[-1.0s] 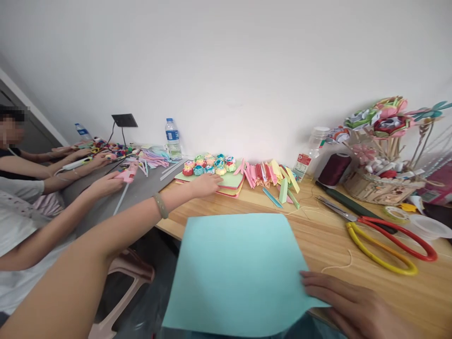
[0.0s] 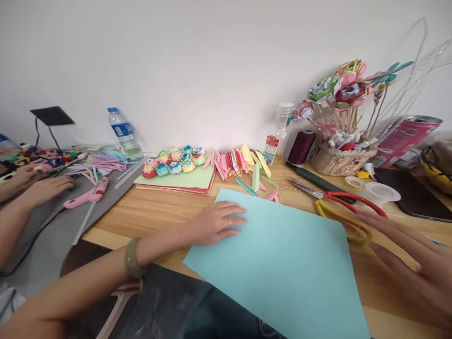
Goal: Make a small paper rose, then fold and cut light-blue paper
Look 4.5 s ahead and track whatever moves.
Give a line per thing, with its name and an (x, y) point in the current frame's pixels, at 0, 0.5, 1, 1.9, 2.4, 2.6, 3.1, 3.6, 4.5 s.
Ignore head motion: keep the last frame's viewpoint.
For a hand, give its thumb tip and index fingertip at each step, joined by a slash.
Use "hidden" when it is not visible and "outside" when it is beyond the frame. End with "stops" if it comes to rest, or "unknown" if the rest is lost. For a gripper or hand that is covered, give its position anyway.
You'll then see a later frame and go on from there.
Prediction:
light-blue paper sheet: (282, 264) (266, 263) (261, 253) (263, 261) (249, 248) stops
red and yellow handled scissors: (322, 197) (321, 184) (328, 180) (323, 184) stops
folded pink paper strip: (273, 195) (273, 195) (273, 195) (273, 195) (273, 195) (273, 195) (257, 165) (245, 143) hidden
left hand: (238, 237)/(247, 227) (243, 213)/(249, 209) (258, 179)/(271, 182) (253, 198)/(269, 203) (260, 183)/(278, 180) (266, 177)/(266, 173) (264, 193)/(267, 191) (242, 145)/(238, 144) (213, 155)/(210, 159)

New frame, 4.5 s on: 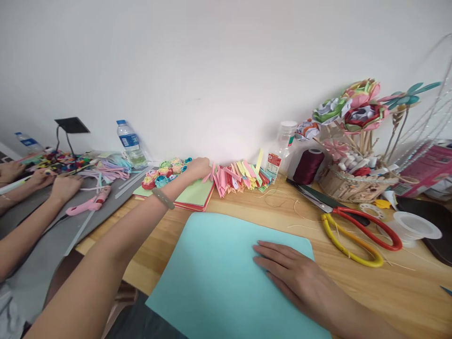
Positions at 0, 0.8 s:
light-blue paper sheet: (239, 278) (274, 288)
left hand: (212, 169)/(208, 173) (234, 285)/(247, 257)
right hand: (270, 275)/(252, 263) (310, 271)/(287, 251)

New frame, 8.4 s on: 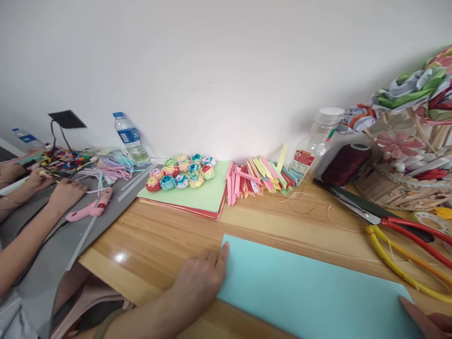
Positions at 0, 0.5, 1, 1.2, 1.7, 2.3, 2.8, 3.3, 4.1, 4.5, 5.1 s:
light-blue paper sheet: (311, 292) (307, 288) (311, 287) (308, 285) (296, 276) (294, 277) (290, 274) (292, 277) (306, 287) (328, 308) (299, 303)
left hand: (211, 258)/(225, 246) (220, 259)/(227, 252) (216, 264)/(227, 249) (218, 264)/(227, 248) (214, 258)/(222, 244) (211, 258)/(222, 246) (211, 255)/(219, 250) (211, 253)/(217, 251) (224, 265)/(236, 248) (231, 284)/(245, 252) (235, 291)/(255, 263)

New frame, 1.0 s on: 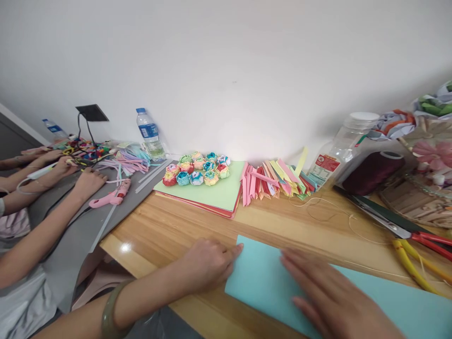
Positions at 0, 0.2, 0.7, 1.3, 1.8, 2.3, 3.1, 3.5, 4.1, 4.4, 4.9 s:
light-blue paper sheet: (332, 297) (330, 294) (317, 283) (315, 284) (311, 281) (313, 284) (328, 296) (352, 320) (319, 312) (325, 317) (329, 315)
left hand: (230, 263)/(241, 249) (232, 263)/(242, 248) (229, 256)/(237, 243) (226, 256)/(237, 246) (227, 253)/(234, 249) (226, 251)/(232, 250) (241, 264)/(254, 249) (245, 284)/(262, 254) (250, 291)/(273, 265) (244, 288)/(267, 263) outside/(333, 338)

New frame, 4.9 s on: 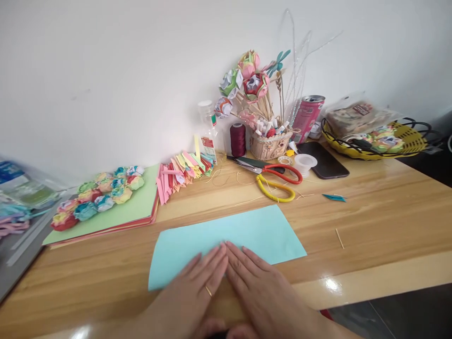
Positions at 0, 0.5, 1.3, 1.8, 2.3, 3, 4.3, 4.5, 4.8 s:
light-blue paper sheet: (226, 243) (227, 245) (234, 242) (234, 242) (214, 245) (206, 250) (233, 226) (227, 226) (227, 240)
left hand: (214, 303)/(225, 256) outside/(195, 276) outside/(263, 270) (231, 303)/(224, 270) (166, 311)/(162, 279) (215, 283)/(216, 222) (194, 265)/(215, 246) (207, 297)/(223, 268) (196, 314)/(209, 287)
right hand: outside/(218, 258) (295, 307)/(281, 255) (268, 297)/(253, 268) (278, 299)/(264, 264) (313, 306)/(308, 262) (243, 260)/(235, 225) (276, 265)/(249, 245) (253, 283)/(232, 260) (255, 324)/(226, 312)

